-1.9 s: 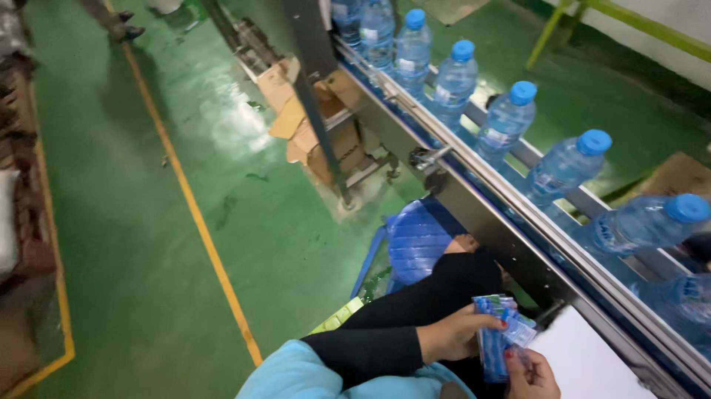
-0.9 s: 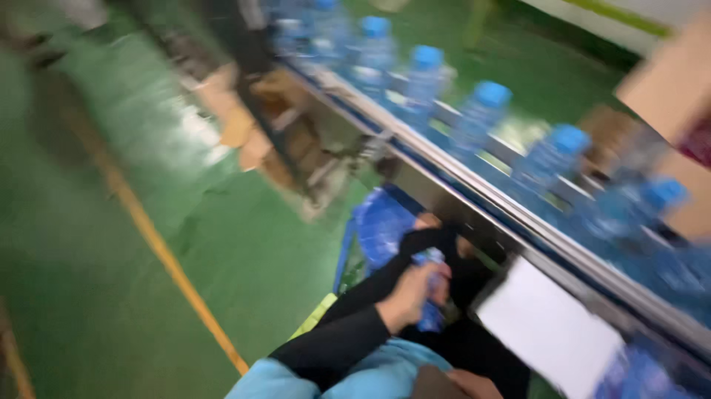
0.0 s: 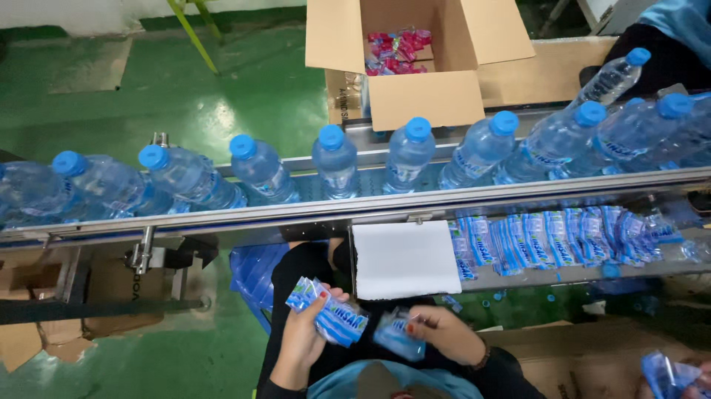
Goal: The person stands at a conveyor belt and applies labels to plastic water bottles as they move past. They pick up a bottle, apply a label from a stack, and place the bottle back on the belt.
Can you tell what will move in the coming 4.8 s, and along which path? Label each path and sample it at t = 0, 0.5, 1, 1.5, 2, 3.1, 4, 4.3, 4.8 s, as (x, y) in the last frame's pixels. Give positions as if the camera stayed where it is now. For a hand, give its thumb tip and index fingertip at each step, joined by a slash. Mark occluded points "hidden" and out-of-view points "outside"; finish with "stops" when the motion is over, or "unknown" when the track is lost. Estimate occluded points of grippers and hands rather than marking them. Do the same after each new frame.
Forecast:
stack of blue labels: (329, 313) (340, 302) (339, 306) (344, 306) (342, 312) (340, 304) (336, 317) (338, 316) (354, 320)
blue sleeve label: (400, 335) (473, 242) (469, 255) (626, 115) (500, 152) (397, 176) hidden hidden hidden
left hand: (325, 295)/(326, 287) (343, 282)/(342, 282) (339, 286)/(341, 281) (341, 286)/(345, 280) (338, 293)/(343, 285) (344, 297)/(340, 295) (336, 304)/(334, 295) (338, 302)/(338, 293) (358, 310)/(358, 308)
right hand: (406, 326)/(413, 336) (490, 240)/(483, 245) (486, 252)/(477, 246) (634, 118)/(619, 126) (488, 159)/(549, 114) (369, 299)/(366, 298) (459, 270)/(454, 258) (487, 278)/(482, 270) (368, 340)/(375, 300)

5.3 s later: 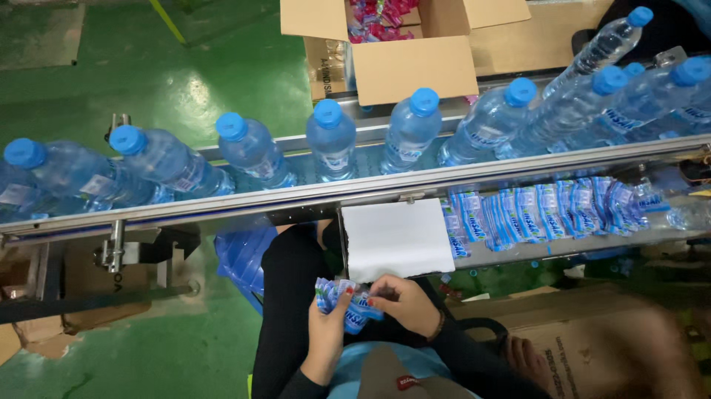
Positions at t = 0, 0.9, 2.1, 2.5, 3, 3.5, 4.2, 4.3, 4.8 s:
stack of blue labels: (345, 303) (341, 305) (328, 300) (331, 298) (331, 301) (340, 303) (331, 297) (330, 297) (310, 296)
blue-capped water bottle: hidden (478, 126) (600, 278) (656, 356) (647, 376) (649, 371) hidden hidden hidden
blue sleeve label: hidden (470, 127) (591, 277) (652, 352) (642, 373) (640, 370) hidden hidden hidden
blue sleeve label: hidden hidden hidden hidden hidden hidden hidden (296, 332) (131, 181)
left hand: (345, 289)/(346, 288) (343, 289)/(341, 281) (333, 283)/(330, 275) (335, 283)/(333, 275) (334, 287)/(334, 277) (342, 293)/(345, 280) (343, 284)/(336, 277) (333, 277)/(335, 272) (309, 281)/(313, 263)
right hand: (368, 299)/(371, 299) (469, 123)/(525, 87) (608, 278)/(655, 274) (669, 351)/outside (655, 367)/(693, 390) (668, 350)/outside (347, 296)/(348, 298) (352, 286)/(350, 286) (360, 107)/(372, 113)

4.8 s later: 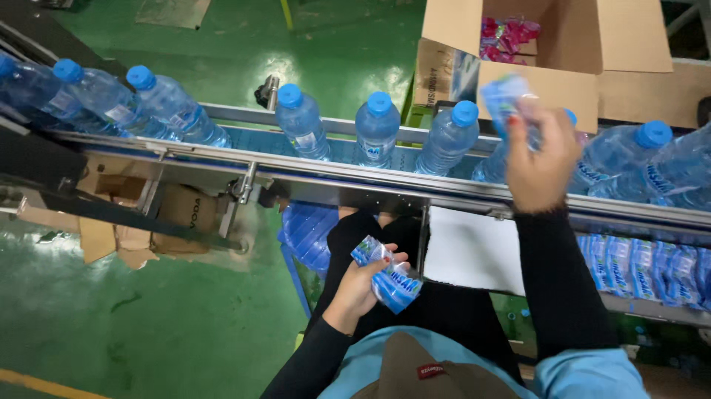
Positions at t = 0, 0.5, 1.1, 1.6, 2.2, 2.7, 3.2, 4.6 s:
stack of blue labels: (387, 275) (365, 272) (363, 258) (351, 258) (233, 160) (186, 109) (138, 105) (350, 266)
blue sleeve label: (505, 102) (380, 151) (34, 91) (34, 91) (34, 91) (34, 91) (34, 91) hidden
blue sleeve label: hidden hidden (425, 154) (324, 148) (160, 108) stops
blue sleeve label: hidden hidden hidden hidden (437, 246) (511, 182) (449, 107) (315, 141)
left hand: (390, 261)/(395, 247) (368, 253)/(370, 248) (366, 248)/(368, 229) (351, 238)/(353, 233) (269, 152)/(235, 139) (214, 99)/(182, 95) (171, 96)/(134, 89) (348, 243)/(351, 241)
right hand: (513, 112)/(519, 120) (394, 159)/(447, 116) (477, 156)/(474, 170) (369, 159)/(422, 111) (459, 243)/(460, 254) (527, 188)/(526, 193) (456, 115)/(462, 127) (431, 151)/(434, 159)

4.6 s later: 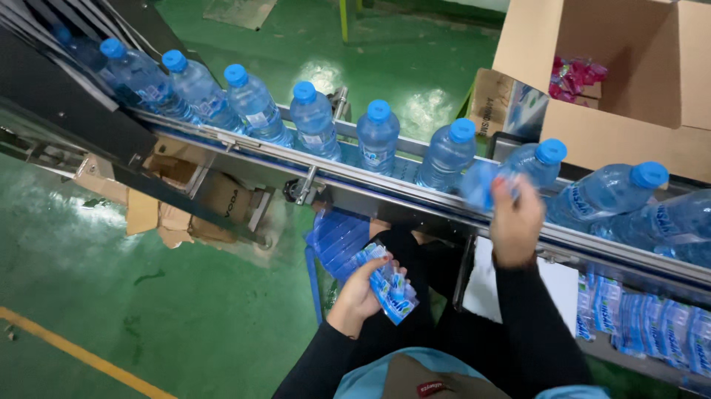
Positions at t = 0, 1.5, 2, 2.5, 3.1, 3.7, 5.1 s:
stack of blue labels: (387, 283) (410, 283) (407, 284) (393, 290) (438, 310) (444, 304) (446, 301)
blue sleeve label: (484, 185) (397, 143) (397, 143) hidden hidden hidden hidden
blue sleeve label: hidden (420, 293) outside outside outside (594, 210) hidden
left hand: (388, 259)/(391, 257) (417, 264)/(415, 265) (409, 266)/(414, 258) (401, 280)/(404, 273) (448, 294)/(453, 295) (451, 291)/(447, 289) (453, 285)/(454, 281)
right hand: (495, 183)/(496, 190) (429, 274)/(429, 275) outside unknown

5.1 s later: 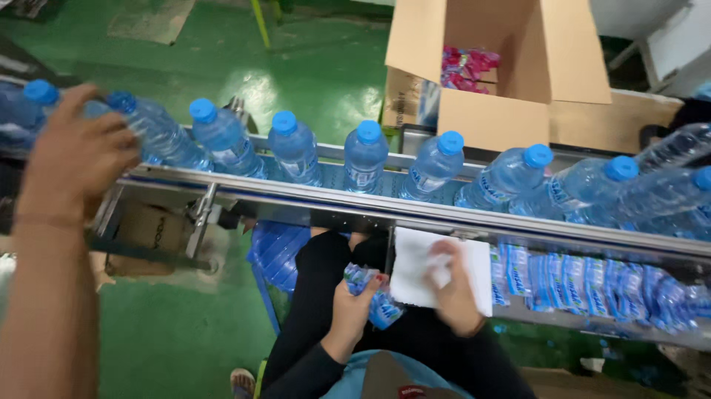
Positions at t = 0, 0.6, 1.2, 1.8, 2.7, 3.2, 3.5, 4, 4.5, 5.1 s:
stack of blue labels: (372, 296) (378, 301) (384, 303) (388, 303) (397, 309) (398, 307) (403, 310) (411, 316) (398, 314) (399, 317)
blue sleeve label: hidden (413, 281) (536, 183) (474, 190) hidden hidden hidden hidden hidden hidden
blue sleeve label: hidden hidden hidden (427, 302) (665, 191) (625, 188) (625, 188) (625, 188) (625, 188) hidden
blue sleeve label: hidden hidden hidden hidden hidden (409, 321) (447, 299) (423, 317) (419, 323) (623, 181)
left hand: (377, 278)/(378, 274) (383, 285)/(381, 275) (387, 280)/(390, 275) (395, 288)/(392, 284) (400, 288)/(403, 285) (411, 297)/(402, 291) (414, 296)/(409, 288) (420, 304)/(414, 289) (411, 300)/(402, 292) (397, 295)/(401, 287)
right hand: (433, 266)/(438, 248) (436, 292)/(433, 288) (534, 188)/(596, 170) (413, 307)/(415, 302) (586, 190)/(678, 181) (416, 315)/(418, 306) (458, 299)/(453, 301) (427, 310)/(425, 303) (427, 321)/(424, 312) (618, 193)/(609, 206)

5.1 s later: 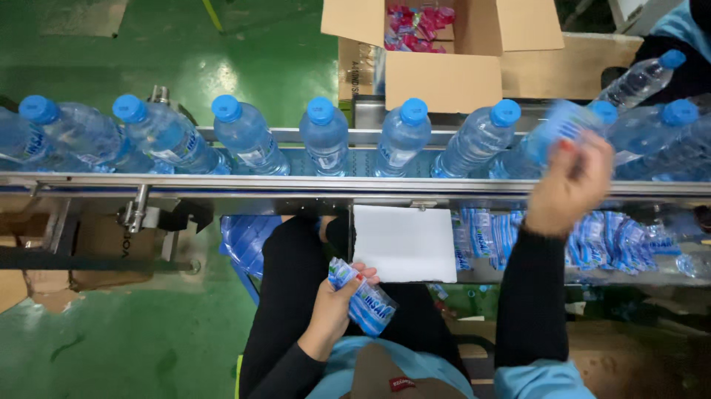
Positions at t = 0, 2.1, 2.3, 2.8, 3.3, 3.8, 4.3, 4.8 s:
stack of blue labels: (362, 297) (381, 322) (370, 312) (368, 306) (393, 287) (383, 295) (379, 300) (369, 296)
blue sleeve label: hidden outside (673, 118) (587, 148) (520, 161) (520, 161) (520, 161) hidden
blue sleeve label: hidden hidden hidden hidden (402, 294) (434, 268) (638, 200) (561, 223)
left hand: (357, 276)/(363, 266) (387, 316)/(402, 317) (377, 303)/(391, 303) (375, 293)/(384, 283) (408, 268)/(402, 268) (392, 269)/(386, 269) (383, 272)/(381, 272) (378, 271)/(380, 266)
right hand: (553, 145)/(549, 158) (708, 120)/(705, 130) (635, 123)/(710, 105) (551, 152)/(645, 127) (409, 288)/(413, 286) (446, 264)/(442, 272) (626, 191)/(631, 197) (596, 215)/(584, 213)

